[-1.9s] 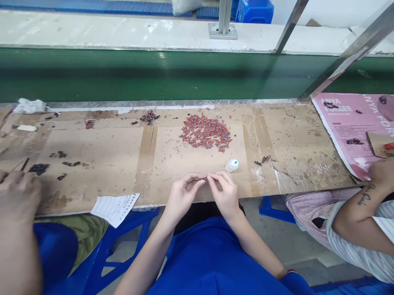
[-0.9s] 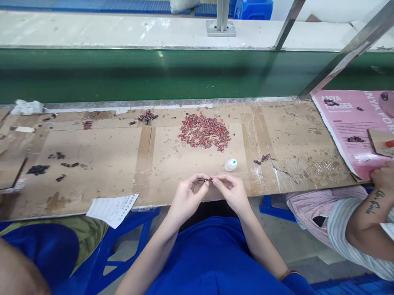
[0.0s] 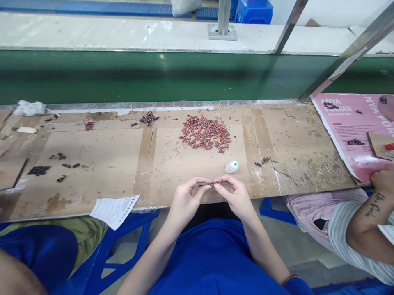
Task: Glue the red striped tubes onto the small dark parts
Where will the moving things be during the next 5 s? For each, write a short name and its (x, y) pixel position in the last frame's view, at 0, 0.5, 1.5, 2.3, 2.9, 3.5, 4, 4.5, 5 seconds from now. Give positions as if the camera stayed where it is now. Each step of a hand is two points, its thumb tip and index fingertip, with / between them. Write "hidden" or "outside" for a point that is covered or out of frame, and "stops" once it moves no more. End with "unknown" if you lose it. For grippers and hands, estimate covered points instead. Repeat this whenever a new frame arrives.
small glue bottle with blue tip: (231, 167) (231, 167) (237, 168) (250, 168) (240, 171) (230, 172) (230, 170) (230, 171) (243, 166)
small dark part: (211, 184) (259, 161) hidden hidden hidden hidden hidden hidden hidden
red striped tube: (214, 184) (262, 161) hidden hidden hidden hidden hidden hidden hidden
small dark part: hidden hidden (192, 167) (210, 176) stops
left hand: (210, 185)/(211, 185) (113, 154)/(106, 151) (189, 170)/(194, 168) (206, 176)/(211, 181) (207, 178)/(210, 178) (206, 178)/(204, 173) stops
right hand: (213, 184)/(214, 184) (262, 163)/(264, 160) (229, 172)/(235, 166) (249, 170)/(248, 164) (238, 168)/(237, 174) (227, 170)/(227, 173) (227, 169)/(227, 172) (226, 170)/(226, 174) (238, 167)/(240, 164)

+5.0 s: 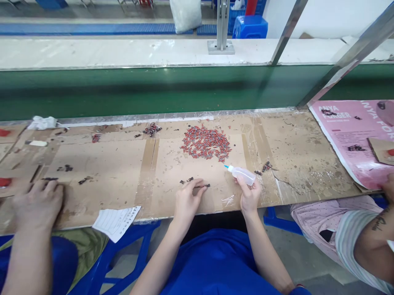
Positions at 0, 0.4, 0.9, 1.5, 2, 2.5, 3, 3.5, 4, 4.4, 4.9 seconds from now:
small glue bottle with blue tip: (243, 175) (232, 176) (233, 177) stops
small dark part: (207, 186) (204, 185) (204, 185) (204, 185) (206, 180) (204, 186) (202, 188) (203, 193) (228, 190) hidden hidden
small dark part: (190, 179) (190, 179) (190, 179) (190, 179) (190, 179) (190, 179) (190, 179) (190, 179) (190, 179) (190, 177) (201, 180)
red striped tube: hidden hidden hidden (203, 172) (216, 184) (208, 186) (206, 189) (207, 193) (232, 189) hidden hidden
left hand: (203, 186)/(203, 181) (194, 161)/(194, 160) (188, 156)/(192, 157) (198, 171)/(202, 174) (202, 180)/(207, 182) (202, 187)/(205, 186) (202, 192)/(203, 188) (205, 194)/(204, 193) (214, 202)/(211, 178) (189, 178)/(190, 179) (200, 181)/(202, 179)
right hand: (237, 176)/(240, 172) (224, 180)/(235, 172) (227, 196)/(236, 192) (207, 186)/(209, 178) (215, 186)/(212, 182) (206, 187)/(206, 185) (204, 189)/(205, 188) (208, 193)/(206, 187) (236, 190)/(233, 189) (236, 183)/(247, 168) (230, 182)/(235, 177)

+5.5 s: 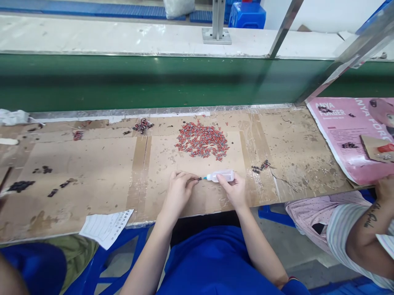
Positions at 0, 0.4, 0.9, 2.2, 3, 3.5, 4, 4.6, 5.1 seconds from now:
small glue bottle with blue tip: (221, 176) (219, 177) (219, 176) (230, 172) stops
small dark part: (199, 179) (198, 179) (199, 179) (198, 179) (200, 179) (201, 179) (202, 182) (202, 184) (205, 188)
left hand: (195, 180)/(198, 180) (196, 180)/(198, 180) (195, 180)/(198, 179) (187, 154)/(190, 155) (200, 183)/(205, 181) (198, 181)/(201, 180) (199, 185)/(201, 184) (202, 191)/(203, 188) (205, 192)/(206, 191)
right hand: (217, 176)/(217, 176) (215, 176)/(216, 178) (216, 175)/(215, 177) (224, 176)/(231, 164) (203, 193)/(205, 187) (206, 180)/(204, 179) (205, 185)/(206, 184) (207, 189)/(203, 188) (209, 192)/(207, 187)

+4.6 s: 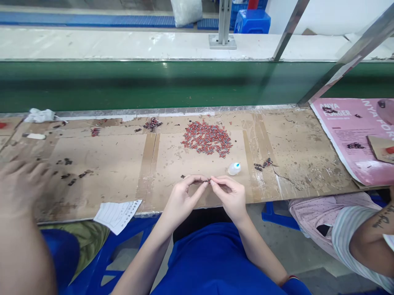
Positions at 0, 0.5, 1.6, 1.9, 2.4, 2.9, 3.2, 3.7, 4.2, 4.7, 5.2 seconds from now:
small glue bottle with blue tip: (234, 169) (234, 169) (240, 168) (233, 168) (225, 169) (232, 169) (234, 171) (228, 178) stops
small dark part: (183, 176) (183, 176) (202, 178) (198, 179) (200, 171) (204, 174) (209, 182) stops
left hand: (206, 185)/(207, 183) (209, 186)/(210, 186) (201, 179)/(203, 179) (196, 180)/(197, 177) (196, 170)/(200, 170) (202, 175)/(205, 176) (208, 182)/(210, 183) (205, 182)/(207, 181) stops
right hand: (211, 183)/(207, 182) (212, 185)/(211, 181) (235, 174)/(241, 169) (234, 168)/(230, 169) (224, 167)/(224, 171) (230, 167)/(229, 172) (232, 169)/(231, 175) (223, 176)/(224, 178) stops

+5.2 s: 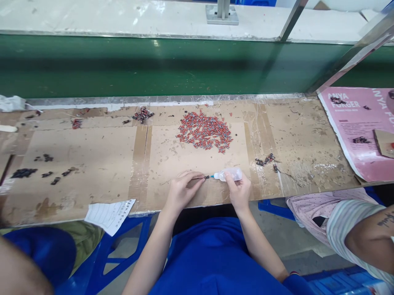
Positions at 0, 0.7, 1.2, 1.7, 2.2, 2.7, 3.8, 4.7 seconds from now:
small glue bottle with blue tip: (228, 175) (236, 164) stops
small dark part: (207, 177) (205, 177) (205, 177) (205, 176) (206, 175) (205, 178) (206, 181) (268, 157)
red striped tube: hidden hidden (193, 145) (209, 177) (210, 176) (210, 178) (210, 181) (270, 155)
left hand: (203, 179)/(204, 178) (192, 151)/(194, 152) (195, 144)/(197, 147) (207, 174)/(203, 168) (203, 177)/(206, 176) (205, 180)/(206, 179) (209, 184)/(208, 183) (126, 162)/(117, 158)
right hand: (225, 172)/(224, 175) (228, 167)/(241, 160) (228, 184)/(235, 180) (208, 181)/(207, 181) (211, 176)/(210, 179) (211, 178)/(211, 180) (212, 184)/(211, 175) (266, 162)/(269, 155)

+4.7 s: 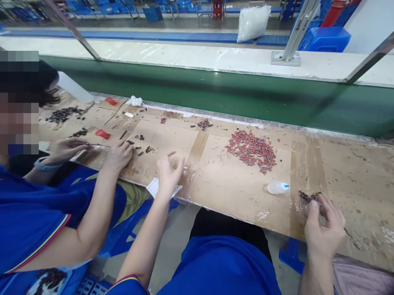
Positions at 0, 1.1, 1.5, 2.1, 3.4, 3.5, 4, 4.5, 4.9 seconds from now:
small glue bottle with blue tip: (277, 188) (280, 191) (296, 201) (276, 204) (268, 204) (268, 204) (272, 205) (278, 199) (284, 200)
small dark part: hidden (229, 179) (226, 186) (239, 195) (242, 195) stops
left hand: (183, 158)/(178, 153) (230, 183)/(232, 177) (227, 176)/(235, 180) (239, 195)/(239, 194) (236, 193)/(238, 195) (236, 193)/(238, 195) (236, 193)/(238, 195) (234, 164)/(237, 165) (232, 161)/(233, 166)
right hand: (310, 202)/(313, 196) (270, 193)/(279, 189) (291, 202)/(290, 197) (270, 201)/(268, 205) (262, 200)/(260, 203) (261, 200)/(259, 203) (268, 200)/(265, 202) (267, 197)/(282, 197) (268, 214)/(283, 219)

